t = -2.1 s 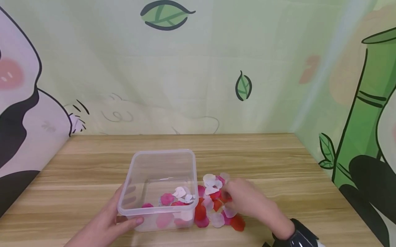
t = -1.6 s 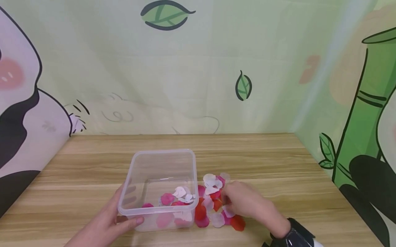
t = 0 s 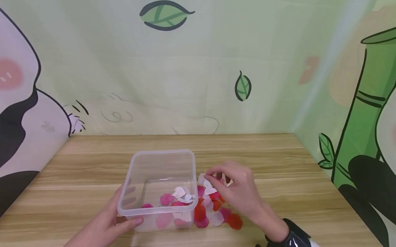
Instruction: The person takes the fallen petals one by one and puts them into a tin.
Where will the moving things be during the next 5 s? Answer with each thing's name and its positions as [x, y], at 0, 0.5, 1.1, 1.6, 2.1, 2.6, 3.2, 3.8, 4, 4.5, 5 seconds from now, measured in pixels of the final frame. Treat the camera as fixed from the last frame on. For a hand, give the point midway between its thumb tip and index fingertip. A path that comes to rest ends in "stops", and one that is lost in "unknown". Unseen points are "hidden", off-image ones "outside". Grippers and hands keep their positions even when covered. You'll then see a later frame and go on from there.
translucent white petal: [201, 179] [191, 187] hidden hidden hidden hidden hidden hidden hidden hidden hidden
pale pink petal: [217, 218] [217, 218] [217, 218] [217, 218] [214, 218] [214, 209] [210, 191] [201, 182] [196, 184] [188, 191] [163, 203]
right hand: [202, 174] [192, 183] [198, 179] [211, 198] [213, 208] [212, 201] [208, 186] [201, 176] [197, 178] [190, 185] [197, 178]

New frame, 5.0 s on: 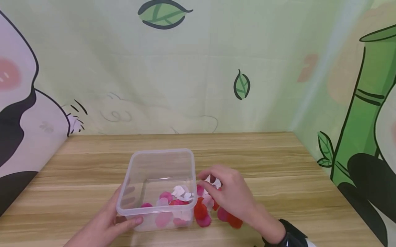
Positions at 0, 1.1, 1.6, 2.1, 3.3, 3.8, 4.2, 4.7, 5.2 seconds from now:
red petal: [200, 211] [200, 213] [203, 214] [204, 211] [197, 181] [187, 186] [185, 203] stops
magenta petal: [204, 221] [204, 221] [208, 223] [211, 220] stops
right hand: [196, 177] [201, 205] [203, 205] [206, 205] [196, 178] [188, 183] [192, 179] [202, 187] [205, 196]

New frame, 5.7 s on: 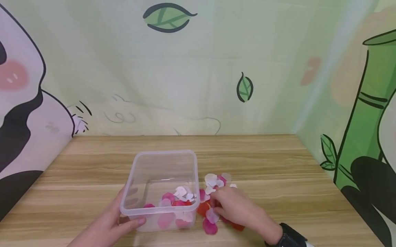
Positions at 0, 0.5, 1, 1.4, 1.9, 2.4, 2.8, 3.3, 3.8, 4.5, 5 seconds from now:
light pink petal: [212, 215] [210, 217] [212, 213] [210, 192] [204, 181] [197, 181] [192, 184] hidden hidden hidden hidden
magenta petal: [210, 227] [208, 228] [213, 222] [217, 221] stops
right hand: [209, 202] [207, 207] [209, 204] [208, 187] [204, 177] [199, 177] [194, 181] [199, 176] [207, 183] [213, 201] [213, 198]

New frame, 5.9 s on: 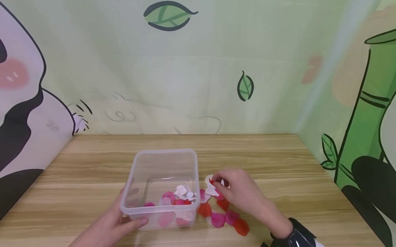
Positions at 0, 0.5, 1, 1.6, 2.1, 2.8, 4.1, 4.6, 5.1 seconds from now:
red petal: [212, 182] [203, 182] [195, 188] [184, 219] stops
magenta petal: [218, 220] [218, 220] [218, 220] [218, 220] [218, 220] [218, 220] [220, 201] [216, 194] [205, 190]
red petal: [205, 210] [205, 210] [205, 210] [205, 210] [205, 210] [205, 210] [210, 201] [211, 199] [206, 198]
right hand: [209, 180] [201, 181] [194, 186] [196, 184] [206, 192] [217, 211] [215, 192] [213, 188] [206, 184]

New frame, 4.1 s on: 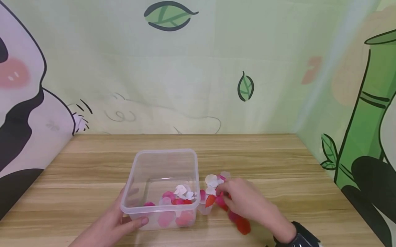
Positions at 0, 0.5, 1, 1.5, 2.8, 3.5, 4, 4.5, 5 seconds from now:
magenta petal: [220, 201] [216, 194] [205, 190] [202, 182] [193, 181] [188, 198] stops
red petal: [210, 200] [211, 199] [206, 198] [206, 193] [200, 193] [201, 211] [201, 211] [203, 211] [211, 212]
right hand: [215, 192] [213, 188] [206, 184] [204, 178] [196, 181] [200, 177] [204, 191] [205, 207] [209, 209]

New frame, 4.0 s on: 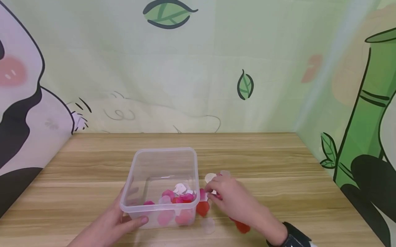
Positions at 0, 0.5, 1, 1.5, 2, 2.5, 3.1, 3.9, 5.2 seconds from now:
red petal: [203, 209] [202, 209] [211, 210] [209, 206] [207, 186] [205, 175] [191, 186] [183, 200] [183, 200]
sheer whitish petal: [208, 225] [208, 225] [208, 225] [208, 225] [208, 225] [208, 225] [208, 225] [208, 225] [211, 197]
right hand: [203, 190] [204, 206] [208, 208] [207, 204] [208, 187] [205, 177] [194, 185] [205, 209] [204, 195]

